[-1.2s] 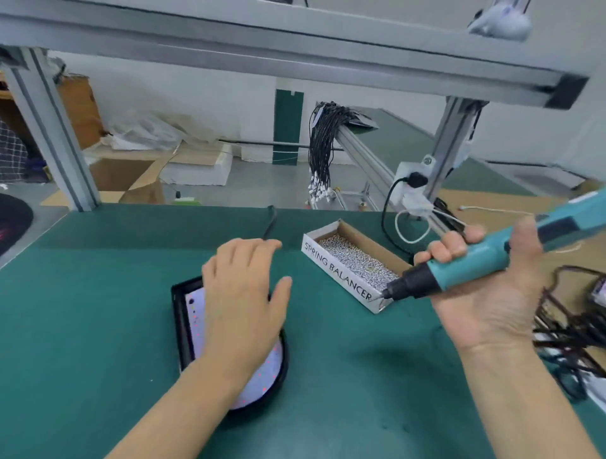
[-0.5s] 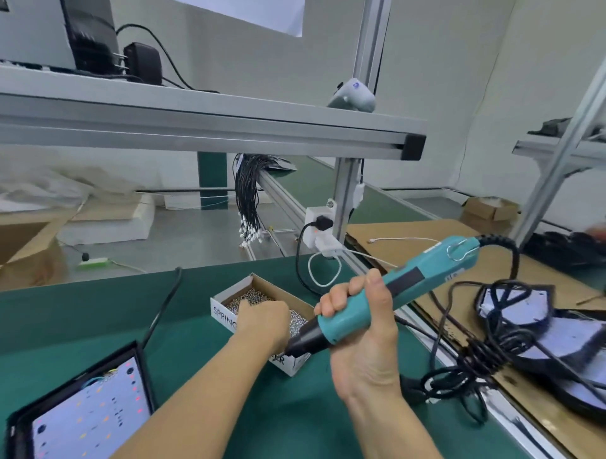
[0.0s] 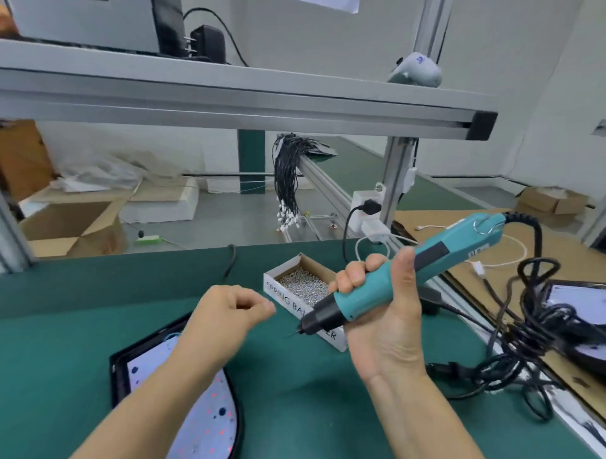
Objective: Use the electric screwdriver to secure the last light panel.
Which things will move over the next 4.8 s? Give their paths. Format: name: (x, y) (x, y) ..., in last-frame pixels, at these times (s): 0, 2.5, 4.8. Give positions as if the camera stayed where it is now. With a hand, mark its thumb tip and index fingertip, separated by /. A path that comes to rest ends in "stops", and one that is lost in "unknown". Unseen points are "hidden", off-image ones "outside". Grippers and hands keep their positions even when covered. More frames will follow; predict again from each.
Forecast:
teal electric screwdriver: (405, 273) (307, 299) hidden
left hand: (274, 304)/(276, 316) (207, 356)/(163, 308) unknown
right hand: (415, 260)/(373, 269) (331, 250)/(295, 284) unknown

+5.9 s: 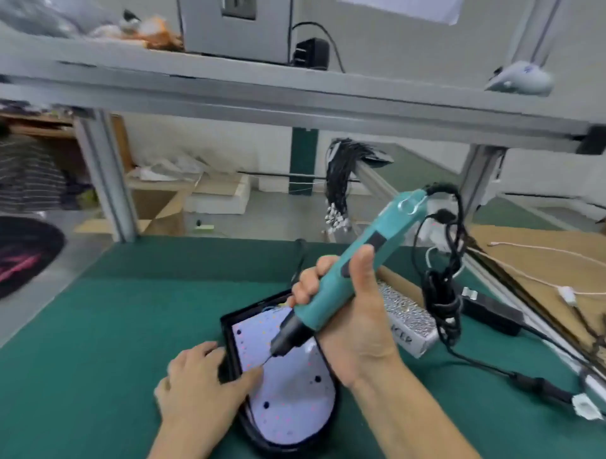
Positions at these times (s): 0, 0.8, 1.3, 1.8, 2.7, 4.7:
teal electric screwdriver: (348, 274) (339, 240) (344, 234) (390, 258) (342, 353) (366, 373)
black-framed LED light panel with cable: (281, 374) (307, 361) (307, 363) (293, 363) (253, 334) (313, 312)
left hand: (277, 356)/(247, 351) (273, 317)/(269, 319) (273, 321)/(271, 322) (272, 333)/(272, 322) (236, 301)/(244, 281) (272, 341)/(292, 328)
right hand: (368, 263)/(324, 274) (317, 222)/(317, 243) (319, 216)/(320, 235) (406, 221)/(380, 255) (316, 358)/(352, 344) (342, 336)/(321, 308)

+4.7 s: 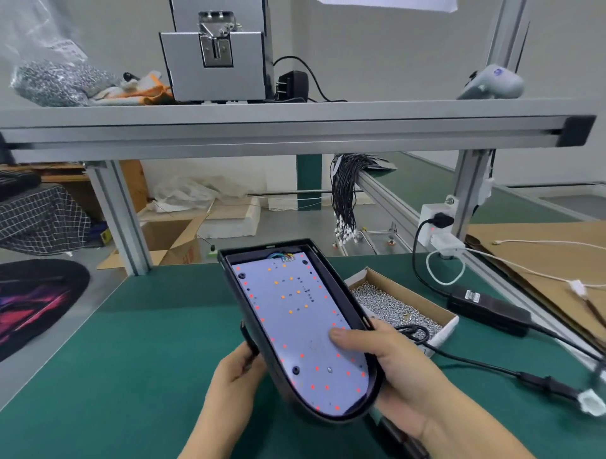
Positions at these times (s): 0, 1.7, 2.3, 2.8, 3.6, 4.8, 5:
black-framed LED light panel with cable: (301, 329) (331, 281) (321, 281) (379, 276) outside outside outside
left hand: (269, 361)/(287, 347) (283, 265)/(287, 252) (266, 293)/(293, 272) (256, 288)/(267, 280) outside outside outside
right hand: (323, 350)/(304, 325) (336, 297)/(325, 285) (323, 267)/(320, 271) (394, 274)/(379, 282) outside outside outside

